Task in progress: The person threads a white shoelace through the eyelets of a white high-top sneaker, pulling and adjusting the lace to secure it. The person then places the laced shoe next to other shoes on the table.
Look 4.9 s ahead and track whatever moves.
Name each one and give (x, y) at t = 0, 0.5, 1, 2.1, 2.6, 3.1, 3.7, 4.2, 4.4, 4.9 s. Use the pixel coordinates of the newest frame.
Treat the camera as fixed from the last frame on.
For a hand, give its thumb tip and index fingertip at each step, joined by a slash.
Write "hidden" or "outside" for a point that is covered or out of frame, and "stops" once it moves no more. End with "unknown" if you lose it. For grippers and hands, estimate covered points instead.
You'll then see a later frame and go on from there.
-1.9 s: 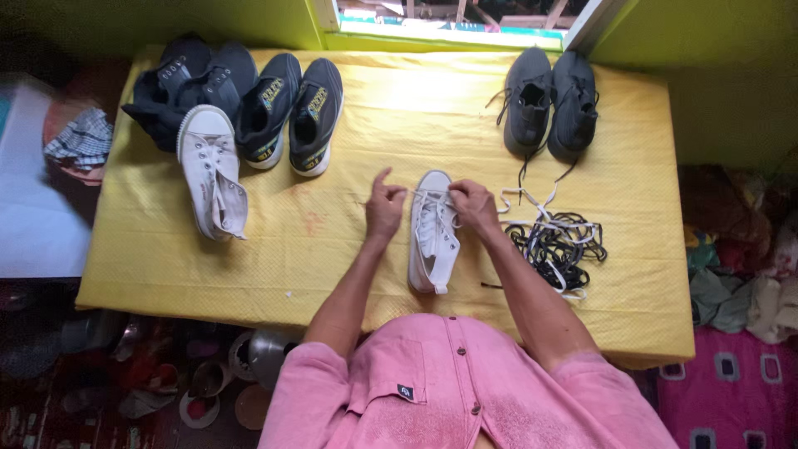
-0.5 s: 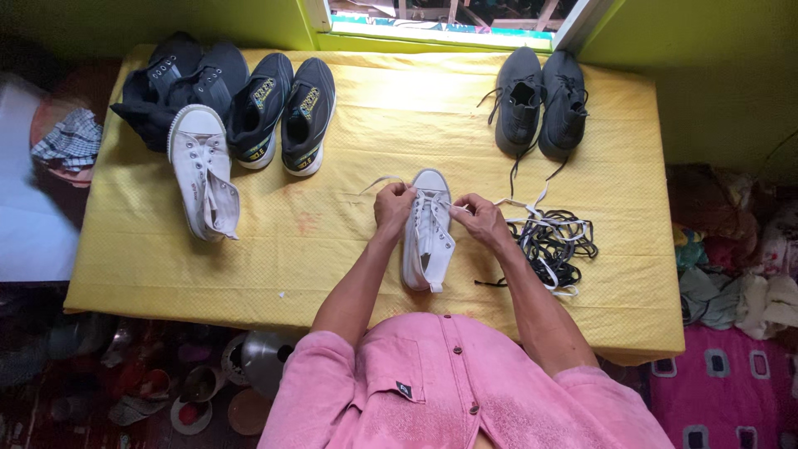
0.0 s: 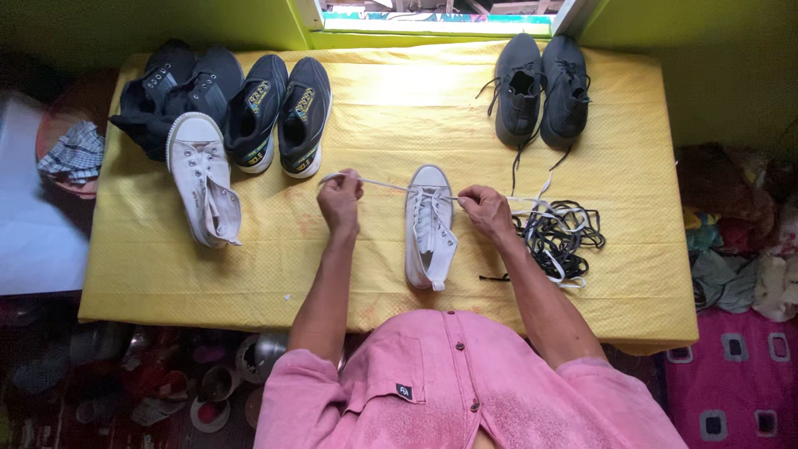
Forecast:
white shoelace: (428, 193) (427, 192) (432, 190) (432, 190) (456, 187) (465, 192) (464, 187) (469, 189) (470, 186) (456, 188)
left hand: (353, 173)/(354, 173) (395, 194)/(396, 206) (412, 178)/(411, 186) (393, 141)/(400, 135) (446, 126)/(450, 115) (471, 104)/(481, 86) (469, 106)/(477, 86) (479, 97)/(490, 79) (477, 80)/(490, 59) (444, 128)/(446, 111)
right hand: (462, 199)/(462, 196) (462, 205)/(462, 215) (468, 185)/(464, 188) (483, 149)/(475, 152) (486, 128)/(477, 130) (529, 101)/(507, 99) (532, 89)/(500, 88) (535, 82)/(512, 74) (515, 96)/(500, 75) (499, 127)/(491, 116)

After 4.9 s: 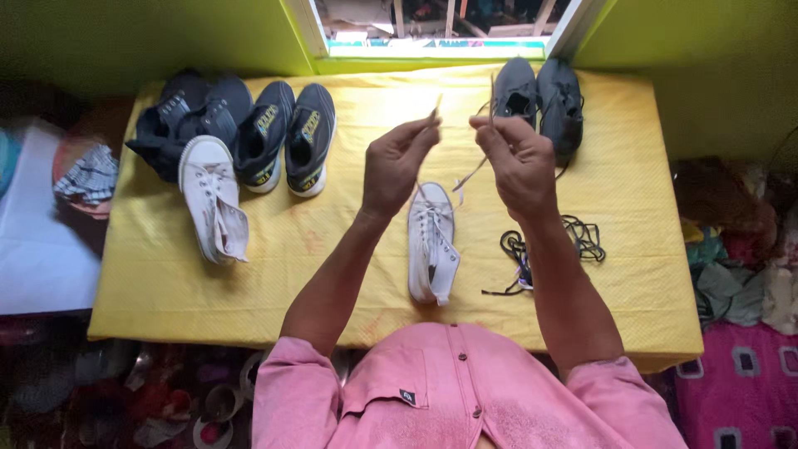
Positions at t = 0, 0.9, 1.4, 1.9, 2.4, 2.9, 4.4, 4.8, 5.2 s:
white shoelace: (446, 190) (430, 204) (428, 202) (427, 205) (429, 205) (425, 204) (423, 203) (422, 215) (418, 215)
left hand: (432, 134)/(435, 120) (381, 194)/(354, 169) (417, 210)/(420, 202) (430, 216)/(413, 203) (419, 224)/(411, 200) (410, 226)/(399, 202) (417, 215)/(405, 198) (359, 226)/(349, 211) (334, 235)/(322, 221)
right hand: (482, 130)/(475, 122) (478, 183)/(473, 177) (457, 206)/(456, 205) (446, 212)/(448, 213) (442, 211)/(444, 211) (430, 210)/(435, 210) (425, 217)/(428, 213) (452, 214)/(452, 200) (454, 218)/(453, 206)

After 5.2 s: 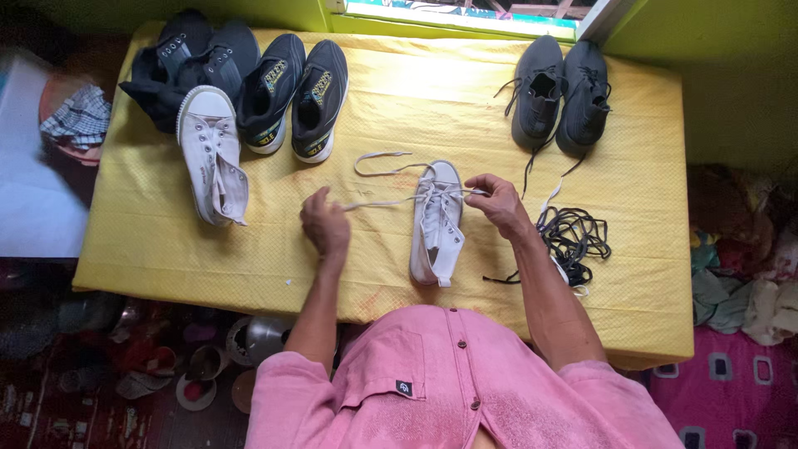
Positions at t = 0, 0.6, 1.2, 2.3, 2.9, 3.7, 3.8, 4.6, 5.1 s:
left hand: (337, 204)/(326, 189) (399, 198)/(396, 180) (345, 208)/(340, 195) (392, 206)/(395, 187) (411, 202)/(410, 184) (426, 185)/(418, 159) (425, 180)/(417, 155) (378, 119)/(358, 92) (428, 167)/(418, 127)
right hand: (466, 199)/(465, 186) (474, 194)/(471, 178) (466, 191)/(464, 175) (457, 204)/(457, 190) (455, 203)/(454, 191) (456, 198)/(453, 203) (457, 198)/(454, 204) (457, 198)/(454, 204) (435, 185)/(441, 160)

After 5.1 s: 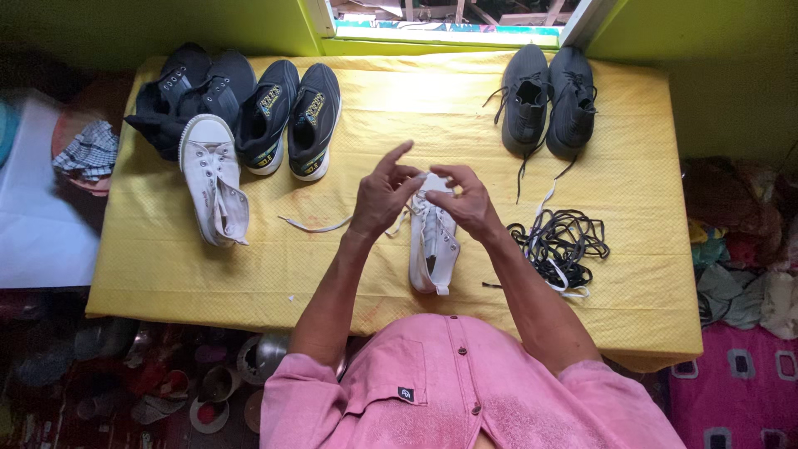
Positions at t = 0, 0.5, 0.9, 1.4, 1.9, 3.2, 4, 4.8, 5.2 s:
white shoelace: (418, 197) (413, 192) (416, 196) (427, 198) (430, 200) (428, 203) (432, 202) stops
left hand: (419, 180)/(408, 142) (380, 169)/(368, 146) (370, 180)/(358, 165) (428, 199)/(427, 173) (435, 205)/(434, 182) (428, 208)/(429, 203) (434, 211)/(434, 208) stops
right hand: (428, 197)/(433, 172) (444, 191)/(438, 191) (450, 197)/(446, 199) (446, 201)/(441, 201) (445, 200)/(444, 198) (441, 223)/(441, 214) (450, 223)/(447, 214) (451, 222)/(448, 211) (452, 214)/(447, 208)

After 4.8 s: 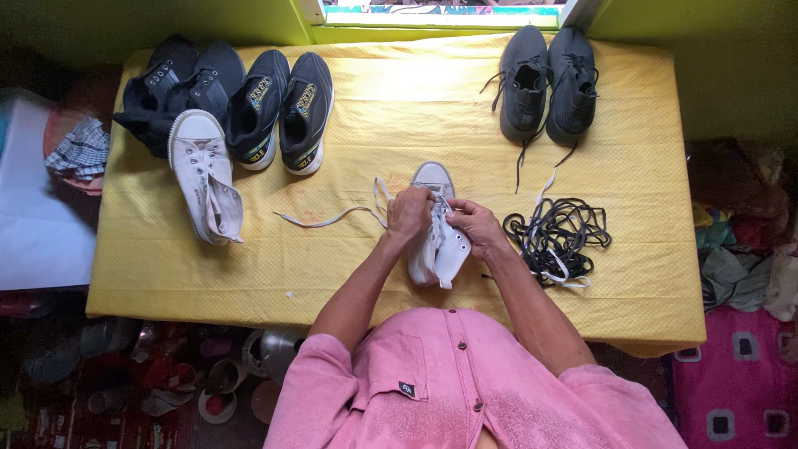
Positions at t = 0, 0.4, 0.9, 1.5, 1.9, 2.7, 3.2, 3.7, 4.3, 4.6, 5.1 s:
left hand: (432, 202)/(433, 200) (435, 202)/(434, 197) (411, 188)/(414, 180) (397, 203)/(393, 185) (401, 208)/(400, 184) (408, 205)/(403, 173) (404, 204)/(398, 185) (404, 212)/(401, 188) (405, 210)/(402, 188) (405, 208)/(401, 188) (399, 207)/(394, 188)
right hand: (448, 214)/(445, 203) (450, 206)/(444, 200) (457, 205)/(458, 206) (494, 200)/(495, 195) (447, 211)/(448, 206) (510, 205)/(514, 201) (443, 210)/(443, 202) (459, 211)/(461, 210) (479, 212)/(477, 199) (447, 215)/(448, 207) (468, 222)/(471, 218)

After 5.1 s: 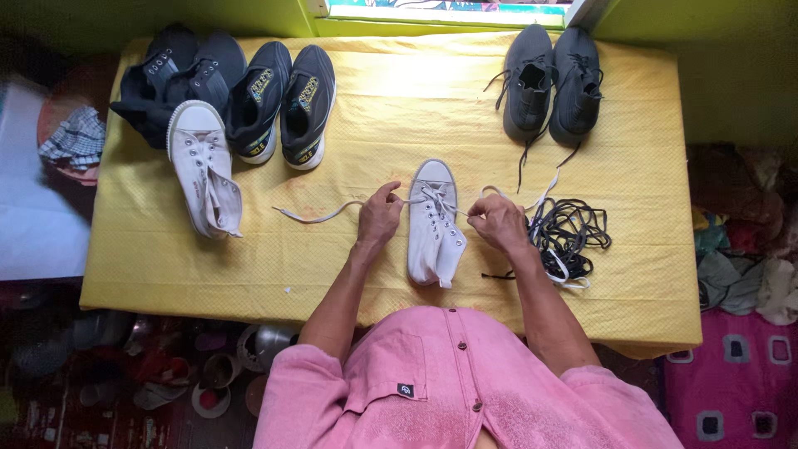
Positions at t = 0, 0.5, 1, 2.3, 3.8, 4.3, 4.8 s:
left hand: (401, 202)/(396, 183) (448, 235)/(430, 195) (413, 226)/(409, 197) (414, 228)/(422, 211) (421, 226)/(425, 209) (420, 216)/(421, 194) (413, 216)/(420, 201)
right hand: (470, 219)/(472, 215) (469, 205)/(469, 208) (477, 221)/(479, 216) (556, 157)/(577, 146) (546, 152)/(532, 157) (565, 133)/(559, 119) (449, 189)/(445, 189)

